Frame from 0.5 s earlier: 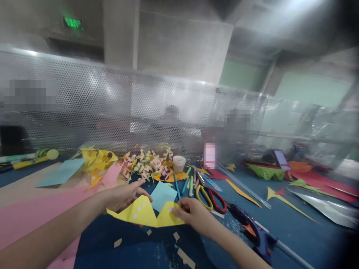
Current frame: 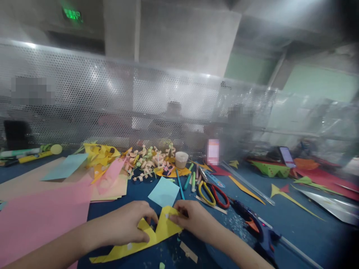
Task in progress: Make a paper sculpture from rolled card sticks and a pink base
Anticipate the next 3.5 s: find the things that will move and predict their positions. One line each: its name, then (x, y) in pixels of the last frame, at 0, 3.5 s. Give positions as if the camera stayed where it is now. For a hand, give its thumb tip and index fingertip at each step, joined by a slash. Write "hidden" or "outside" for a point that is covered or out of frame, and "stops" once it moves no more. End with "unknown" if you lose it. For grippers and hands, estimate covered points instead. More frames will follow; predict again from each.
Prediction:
yellow zigzag card strip: (144, 238) (213, 179)
left hand: (147, 241)/(158, 228) (111, 173)/(115, 171)
right hand: (171, 218)/(180, 222) (164, 217)/(160, 223)

